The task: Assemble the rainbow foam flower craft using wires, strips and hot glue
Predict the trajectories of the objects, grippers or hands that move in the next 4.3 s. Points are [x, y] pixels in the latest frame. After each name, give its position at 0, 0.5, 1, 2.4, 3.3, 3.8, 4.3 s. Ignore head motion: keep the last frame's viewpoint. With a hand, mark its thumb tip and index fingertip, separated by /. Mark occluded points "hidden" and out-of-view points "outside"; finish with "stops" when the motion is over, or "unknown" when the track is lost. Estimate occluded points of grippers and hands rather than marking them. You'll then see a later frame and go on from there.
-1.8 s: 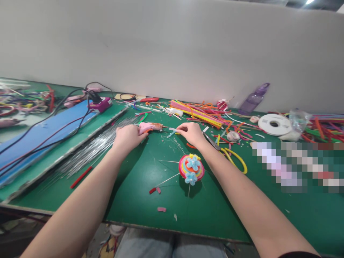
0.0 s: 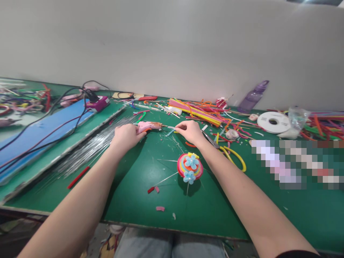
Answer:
white ribbon strip: [171, 128] [171, 128] [171, 127] [172, 127] [172, 127] [180, 117] [200, 122]
left hand: [147, 134]/[138, 139] [148, 134]/[138, 139] [148, 133]/[138, 139] [148, 134]/[138, 139] [148, 134]/[138, 139] [151, 132]/[136, 139] [150, 123]/[142, 126]
right hand: [176, 130]/[175, 130] [176, 129]/[175, 130] [176, 129]/[175, 130] [176, 129]/[175, 130] [177, 129]/[176, 129] [184, 119]/[183, 120] [206, 126]/[205, 127]

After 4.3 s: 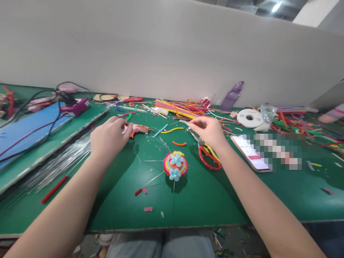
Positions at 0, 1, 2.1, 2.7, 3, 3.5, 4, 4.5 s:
rainbow foam craft with blue flowers: [176, 165] [176, 165] [174, 162] [168, 154] stops
white ribbon strip: [184, 122] [197, 142] [199, 163] [198, 156] [189, 154] [185, 161] stops
left hand: [134, 126]/[127, 129] [183, 184]/[184, 153] [179, 172]/[177, 150] [172, 163]/[172, 145] [171, 169]/[171, 146] [171, 166]/[169, 147] stops
right hand: [189, 125]/[189, 126] [204, 146]/[203, 145] [207, 167]/[206, 168] [207, 161]/[207, 163] [198, 159]/[198, 164] [189, 169]/[190, 171] [187, 169]/[189, 173] [186, 171]/[186, 170]

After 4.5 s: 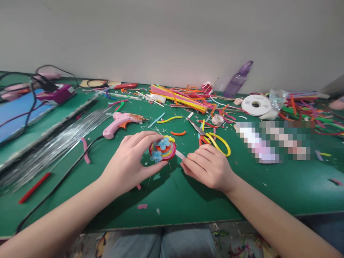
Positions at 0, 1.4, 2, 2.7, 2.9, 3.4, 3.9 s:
right hand: [184, 165]/[185, 164] [178, 156]/[179, 154] [179, 157]/[180, 151] [182, 155]/[179, 155] stops

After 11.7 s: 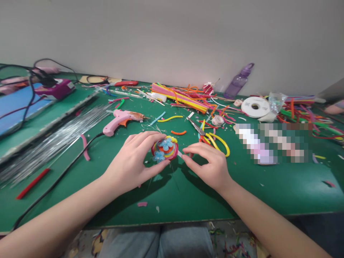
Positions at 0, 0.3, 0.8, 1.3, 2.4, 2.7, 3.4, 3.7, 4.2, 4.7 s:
white ribbon strip: [181, 154] [180, 154] [181, 154] [183, 157] [182, 155] [182, 154] [184, 156] [180, 159] stops
left hand: [168, 160]/[167, 139] [168, 161]/[167, 139] [167, 161]/[166, 139] [152, 139]/[154, 132] [165, 158]/[164, 135] [165, 157]/[165, 136] [164, 157]/[164, 137] [161, 154]/[163, 135] stops
right hand: [184, 157]/[183, 154] [184, 158]/[179, 152] [187, 158]/[181, 151] [205, 142]/[199, 136] [183, 167]/[188, 154] [184, 162]/[188, 154] [186, 149]/[187, 152] [197, 134]/[196, 141] [189, 147]/[191, 148] [180, 164]/[180, 167]

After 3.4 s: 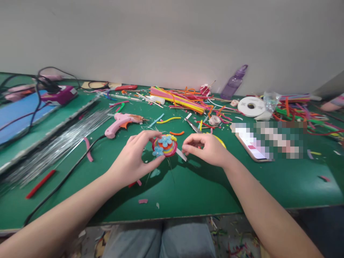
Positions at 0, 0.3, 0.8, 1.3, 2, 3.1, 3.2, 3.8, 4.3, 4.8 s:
white ribbon strip: [182, 155] [178, 158] [178, 160] [178, 159] [178, 160] [181, 162] stops
left hand: [163, 155]/[162, 137] [159, 152]/[161, 135] [160, 151]/[158, 133] [161, 152]/[159, 135] [160, 150]/[159, 135] [164, 155]/[158, 137] [162, 154]/[158, 138] [149, 142]/[139, 156] [154, 147]/[145, 158] [154, 145]/[146, 158]
right hand: [183, 148]/[184, 151] [192, 133]/[193, 140] [186, 145]/[188, 146] [177, 162]/[178, 165] [185, 149]/[188, 158] [209, 123]/[204, 120] [217, 118]/[210, 117] [228, 111]/[227, 105] [193, 112]/[190, 112] [190, 114]/[188, 113]

